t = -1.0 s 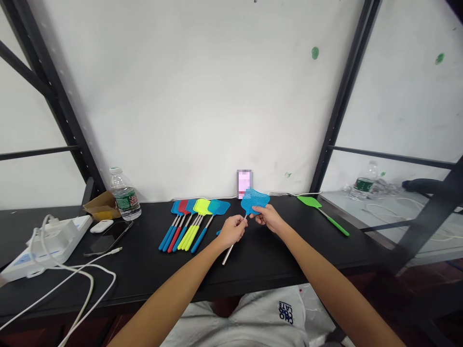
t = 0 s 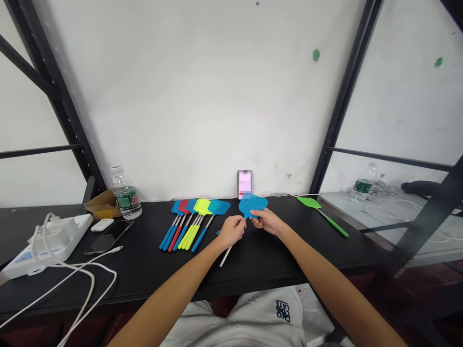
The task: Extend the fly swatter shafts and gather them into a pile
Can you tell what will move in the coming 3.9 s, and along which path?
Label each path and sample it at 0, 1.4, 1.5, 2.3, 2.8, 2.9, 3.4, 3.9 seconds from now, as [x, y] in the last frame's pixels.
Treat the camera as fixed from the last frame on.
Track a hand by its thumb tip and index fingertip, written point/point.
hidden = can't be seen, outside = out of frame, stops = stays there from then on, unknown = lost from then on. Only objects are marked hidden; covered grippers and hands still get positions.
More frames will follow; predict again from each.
blue fly swatter with metal shaft: [251, 207] [263, 194] [266, 194] [283, 196] [283, 196] [284, 196] [282, 195] [277, 191]
blue handle grip: [218, 232] hidden hidden [230, 223] [236, 222] stops
left hand: [248, 221]/[245, 227] [248, 220]/[246, 225] [247, 220]/[246, 225] [235, 224]/[229, 217] [236, 221]/[234, 223] [237, 221]/[235, 223] [238, 223]/[237, 224] [239, 220]/[239, 223]
right hand: [252, 212]/[253, 217] [252, 205]/[250, 211] [254, 203]/[252, 209] [269, 196]/[268, 203] [269, 197]/[267, 203] [270, 197]/[267, 203] [268, 197]/[266, 203] [262, 197]/[257, 203]

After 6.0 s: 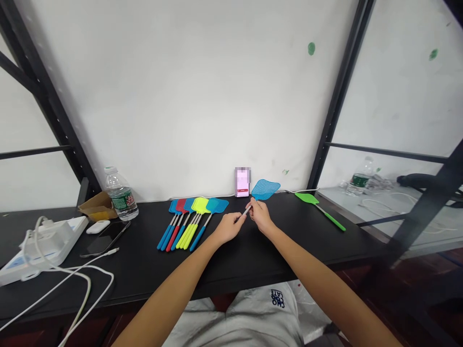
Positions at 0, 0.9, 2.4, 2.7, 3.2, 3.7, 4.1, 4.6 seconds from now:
blue fly swatter with metal shaft: [262, 192] [276, 189] [283, 188] [274, 187] [258, 191] [259, 200] [256, 202] [250, 200]
blue handle grip: [236, 221] [238, 222] hidden hidden hidden hidden hidden [225, 218]
left hand: [246, 216]/[240, 227] [248, 219]/[239, 228] [241, 220]/[235, 231] [242, 219]/[237, 229] [240, 215]/[238, 224] [241, 219]/[235, 227] [238, 220]/[233, 227] [233, 215]/[227, 223]

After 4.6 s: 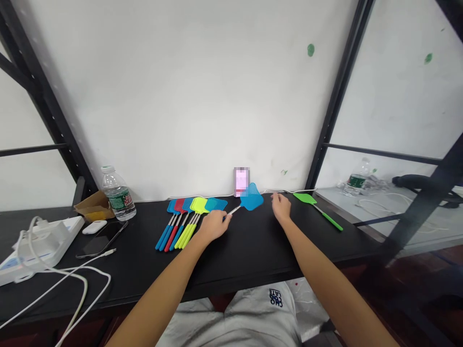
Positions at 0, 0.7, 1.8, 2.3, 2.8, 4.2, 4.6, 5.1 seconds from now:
blue fly swatter with metal shaft: [249, 200] [221, 207] [204, 204] [186, 204] [188, 204] [192, 204] stops
blue handle grip: [224, 218] [201, 242] [194, 238] [186, 238] stops
bunch of colorful fly swatters: [185, 223] [185, 223] [181, 221] [172, 223] stops
green fly swatter head: [305, 198] [301, 197] [291, 199] [290, 199] [278, 202] [255, 194] [256, 196] [249, 201]
green handle grip: [332, 221] [335, 224] hidden hidden [300, 234] [231, 224] [230, 225] [219, 238]
metal shaft of green swatter: [318, 208] hidden hidden hidden hidden [239, 213] [239, 213] [235, 216]
left hand: [232, 215]/[226, 223] [212, 221]/[209, 221] [205, 218]/[177, 214] [190, 218]/[171, 214] [194, 218]/[171, 213] [237, 222]/[233, 227] [236, 222]/[232, 228] [237, 217]/[233, 225]
right hand: [276, 193]/[271, 197] [308, 206]/[315, 206] [301, 209]/[304, 207] [301, 209]/[304, 207] [283, 214]/[285, 215] [243, 203]/[242, 209] [244, 202]/[243, 209] [242, 206]/[244, 211]

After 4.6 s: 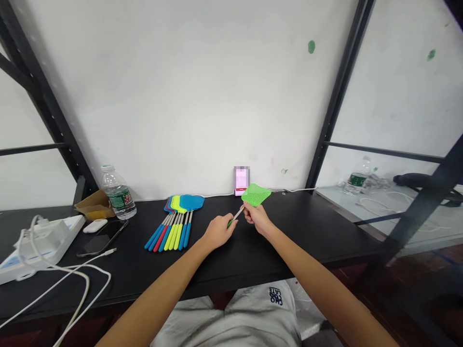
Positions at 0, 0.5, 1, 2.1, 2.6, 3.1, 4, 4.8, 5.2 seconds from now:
green fly swatter head: [255, 195] [248, 199] [270, 192] [255, 207] stops
green handle grip: [229, 224] [218, 237] [205, 252] [209, 251] hidden hidden hidden hidden [228, 225]
metal shaft of green swatter: [239, 212] [235, 215] [230, 217] [233, 222] [238, 212] [245, 209] stops
left hand: [236, 221]/[232, 227] [237, 216]/[233, 224] [233, 216]/[229, 226] [239, 225]/[234, 221] [236, 218]/[233, 226] [240, 217]/[236, 229] [240, 214]/[232, 227] [237, 210]/[228, 228] [234, 208]/[225, 228]
right hand: [244, 201]/[243, 208] [242, 205]/[243, 210] [259, 193]/[261, 201] [233, 216]/[239, 225] [241, 203]/[243, 213] [236, 208]/[245, 219] stops

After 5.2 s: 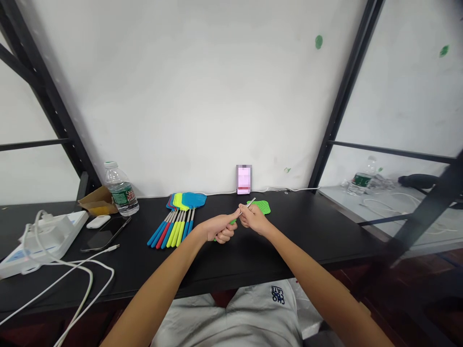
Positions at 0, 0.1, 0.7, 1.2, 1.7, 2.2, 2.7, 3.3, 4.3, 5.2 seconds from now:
green handle grip: [231, 224] [230, 223] [227, 213] [224, 218] [225, 220] [225, 225] [232, 216] [234, 216] [230, 216] [227, 217]
metal shaft of green swatter: [248, 205] [248, 206] [256, 227] [251, 226] [250, 227] [251, 227] [252, 216] [254, 202] [230, 199] [229, 202]
left hand: [237, 206]/[228, 226] [235, 208]/[224, 227] [232, 215]/[227, 221] [227, 220]/[221, 221] [228, 220]/[221, 221] [229, 222]/[222, 223] [232, 219]/[228, 222] [234, 217]/[233, 221] [239, 214]/[231, 227] [237, 219]/[232, 229]
right hand: [239, 205]/[247, 217] [245, 199]/[253, 212] [247, 210]/[253, 214] [246, 219]/[249, 218] [243, 218]/[252, 222] [243, 222]/[253, 225] unknown

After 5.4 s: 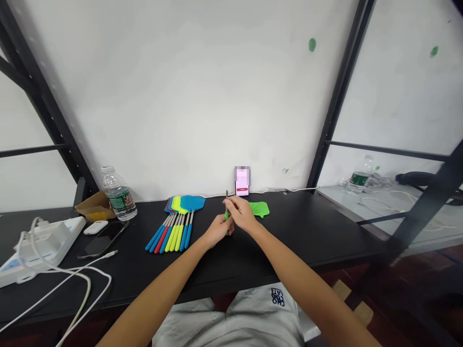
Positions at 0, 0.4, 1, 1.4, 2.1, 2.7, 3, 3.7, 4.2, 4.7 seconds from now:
green fly swatter head: [259, 208] [254, 208] [252, 196] [251, 192] [250, 191] stops
green handle grip: [226, 217] [224, 223] [219, 233] [215, 240] hidden hidden [224, 223] [225, 223] [226, 221] hidden
metal shaft of green swatter: [227, 200] [226, 200] [235, 208] [235, 208] [235, 209] [234, 210] stops
left hand: [235, 216]/[229, 226] [228, 208]/[227, 218] [234, 215]/[230, 228] [234, 215]/[231, 228] [234, 216]/[229, 228] [234, 217]/[228, 229] stops
right hand: [228, 199]/[225, 204] [251, 202]/[268, 200] [253, 192]/[257, 197] [253, 189]/[255, 195] [253, 190]/[254, 195] [249, 192]/[252, 197] [249, 193]/[251, 198] [248, 194]/[248, 197] [243, 196]/[242, 202] [233, 201]/[231, 211]

